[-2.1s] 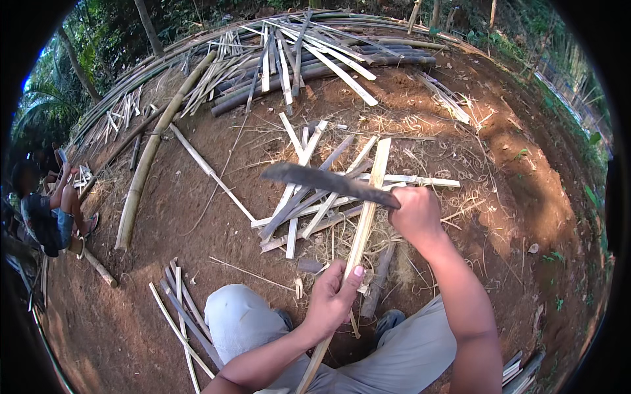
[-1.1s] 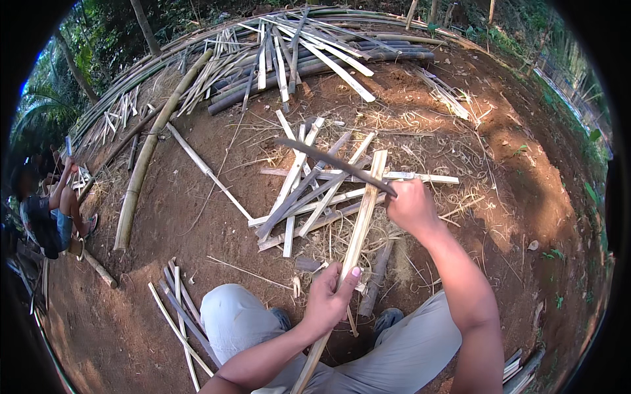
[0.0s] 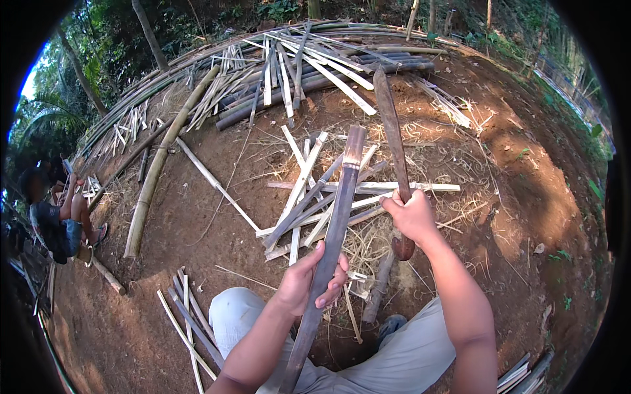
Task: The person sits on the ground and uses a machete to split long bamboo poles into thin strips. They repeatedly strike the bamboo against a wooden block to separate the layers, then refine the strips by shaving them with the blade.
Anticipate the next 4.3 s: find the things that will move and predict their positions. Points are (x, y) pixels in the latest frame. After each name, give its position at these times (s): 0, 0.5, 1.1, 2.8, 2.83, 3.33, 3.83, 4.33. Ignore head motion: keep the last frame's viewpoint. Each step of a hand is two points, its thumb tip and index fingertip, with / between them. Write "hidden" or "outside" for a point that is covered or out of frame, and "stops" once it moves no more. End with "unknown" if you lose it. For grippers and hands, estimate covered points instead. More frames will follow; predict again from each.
machete with curved wooden handle: (396, 153) (355, 187) (357, 192) (374, 188) (374, 186) hidden hidden hidden
long bamboo strip with dark outer skin: (329, 254) (264, 215) (225, 178) (316, 257) (320, 259) hidden hidden hidden
left hand: (317, 242)/(345, 266) (245, 170)/(281, 179) (180, 219)/(199, 214) (340, 248)/(322, 265) (341, 252)/(326, 267) (322, 242)/(322, 250) (323, 241)/(323, 246) (343, 247)/(342, 248)
right hand: (383, 201)/(402, 213) (335, 228)/(337, 240) (332, 229)/(332, 234) (399, 147)/(401, 144) (399, 151)/(400, 151) (325, 249)/(330, 230) (308, 241)/(311, 225) (324, 246)/(327, 233)

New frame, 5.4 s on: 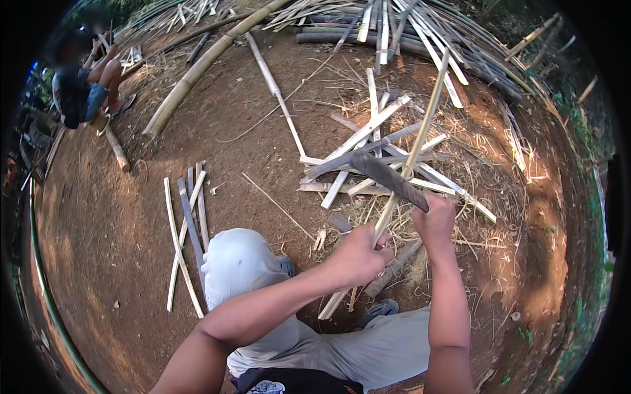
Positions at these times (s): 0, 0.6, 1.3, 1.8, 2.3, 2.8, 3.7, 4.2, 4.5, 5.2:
machete with curved wooden handle: (392, 181) (417, 173) (387, 162) (360, 208) (447, 153) (508, 201) (505, 181) (484, 148) (368, 212) (419, 179)
long bamboo strip with dark outer skin: (392, 202) (412, 191) (387, 199) (400, 194) (380, 222) (293, 207) (400, 244) (426, 198) (441, 169) (400, 196)
left hand: (391, 252)/(382, 246) (392, 263)/(383, 256) (374, 271)/(364, 263) (366, 280)/(359, 274) (323, 306)/(317, 300) (256, 333)/(248, 327) (327, 314)/(316, 326) (368, 284)/(365, 300) (383, 267)/(377, 276) (386, 242)/(375, 264)
right hand: (420, 203)/(422, 206) (428, 206)/(429, 208) (414, 204)/(416, 207) (426, 198)/(423, 200) (458, 195)/(455, 194) (482, 201)/(480, 202) (486, 179)/(470, 171) (458, 193)/(454, 208) (414, 233)/(418, 231) (388, 254)/(384, 255)

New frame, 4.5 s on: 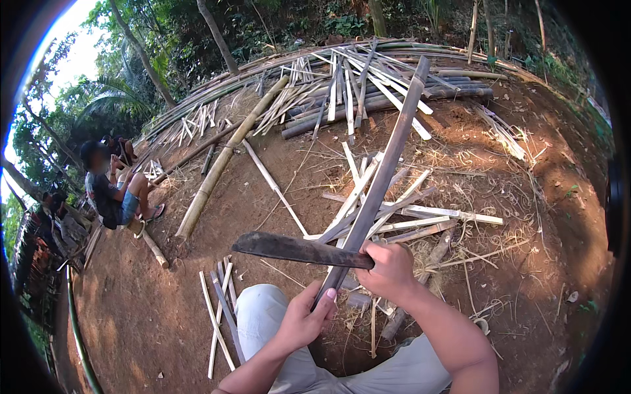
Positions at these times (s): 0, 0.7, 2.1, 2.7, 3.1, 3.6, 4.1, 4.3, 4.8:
machete with curved wooden handle: (314, 253) (334, 217) (357, 188) (402, 164) (416, 187) (428, 200) (396, 225) (391, 239) (377, 285)
long bamboo strip with dark outer skin: (373, 202) (343, 236) (348, 264) (339, 261) (244, 264) (210, 321) (221, 322) stops
left hand: (330, 289)/(337, 300) (324, 269)/(333, 291) (331, 289)/(337, 313) (317, 269)/(337, 301) (239, 240)/(262, 260) (213, 313)/(205, 318) (314, 345)/(313, 349) (310, 346)/(310, 352) (307, 362)/(305, 366)
right hand: (359, 259)/(363, 256) (326, 276)/(330, 280) (373, 214)/(400, 230) (418, 186)/(430, 218) (430, 198)/(442, 226) (439, 215)/(464, 230) (419, 248)/(437, 260) (414, 256)/(441, 268) (411, 297)/(433, 295)

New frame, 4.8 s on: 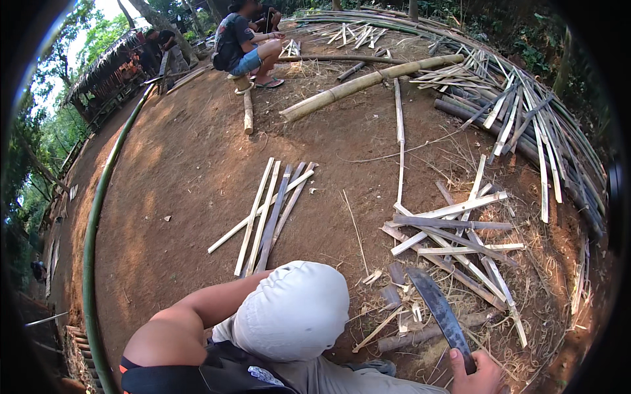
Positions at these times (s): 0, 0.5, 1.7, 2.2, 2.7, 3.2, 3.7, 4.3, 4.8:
machete with curved wooden handle: (443, 315) (437, 332) (425, 344) (423, 342) (423, 340) (425, 345) (424, 347) (418, 346) (410, 343)
bunch of pale bamboo strips: (456, 210) (456, 210) (448, 219) (452, 215) (451, 221) (441, 222) (427, 178) (366, 163) (323, 95)
pale bamboo strip with black specks: hidden (469, 241) (469, 241) (469, 241) (469, 241) (453, 249) (433, 196) (390, 235) (390, 235)
narrow gray bamboo strip: hidden hidden hidden hidden hidden hidden (424, 191) (414, 206) (414, 206)
cream bamboo strip: hidden (455, 220) (455, 220) (455, 220) (455, 220) (424, 236) (424, 227) stops
left hand: (304, 307)/(298, 308) (355, 261)/(348, 252) (407, 225)/(400, 230) (427, 222)/(419, 204) (428, 253)/(425, 221) (417, 243)/(414, 219) (389, 187)/(387, 167) (315, 198)/(298, 199) (326, 96)/(317, 109)
right hand: (457, 352)/(467, 364) (434, 359)/(454, 371) (425, 367)/(443, 371) (426, 362)/(442, 371) (426, 357)/(440, 371) (421, 368)/(438, 374) (422, 374)/(439, 378) (418, 370)/(437, 375) (412, 361)/(433, 370)

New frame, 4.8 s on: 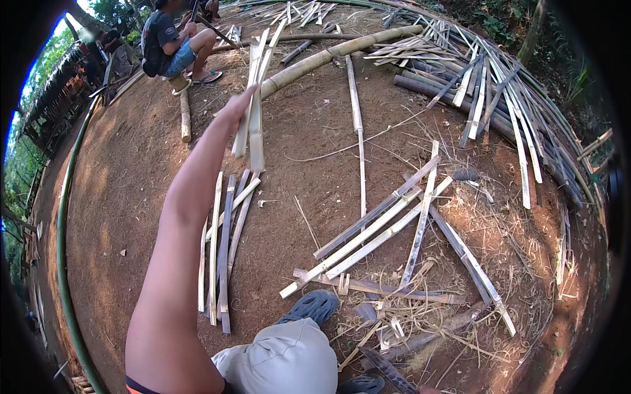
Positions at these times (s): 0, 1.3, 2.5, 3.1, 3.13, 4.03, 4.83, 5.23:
machete with curved wooden handle: (391, 373) (392, 379) (363, 301) (371, 277) (371, 277) (368, 308) (362, 323) (384, 336)
bunch of pale bamboo strips: (254, 97) (286, 65) stops
pale bamboo strip with black specks: (355, 241) (365, 232) (292, 272) (312, 262) (313, 262) (387, 314) (390, 316) (385, 312)
left hand: (262, 94)/(254, 109) (325, 268)/(320, 265) (300, 297)/(275, 277) (97, 110)/(220, 83) (109, 112)/(237, 91) (422, 150)/(344, 224) (486, 192)/(405, 263) (452, 204)/(382, 264)
right hand: outside/(418, 393) outside (334, 333)/(349, 327) (340, 312)/(351, 308) (340, 310)/(351, 307) (342, 343)/(348, 338) (344, 347)/(343, 350) (352, 349)/(350, 349)

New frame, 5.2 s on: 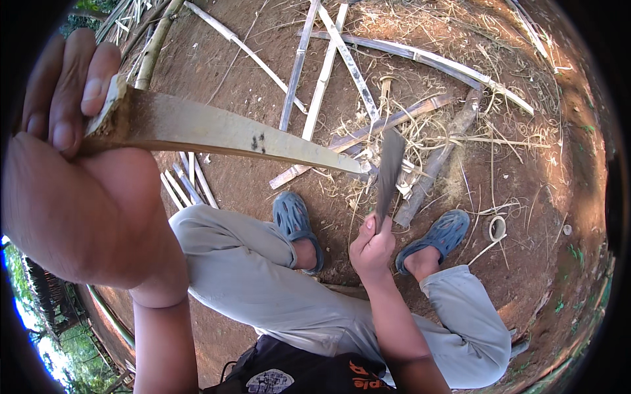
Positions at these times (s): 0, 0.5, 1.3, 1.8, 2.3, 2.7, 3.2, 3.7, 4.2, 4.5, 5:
machete with curved wooden handle: (387, 180) (373, 157) (368, 191) (368, 181) (368, 177) (369, 178) (372, 171) (363, 162) (369, 179) (367, 171) (363, 174)
pale bamboo strip with black specks: (248, 140) (253, 148) (274, 148) (61, 202) (50, 212) (74, 221) (78, 239) (65, 238) (261, 183) (250, 177) (258, 149)

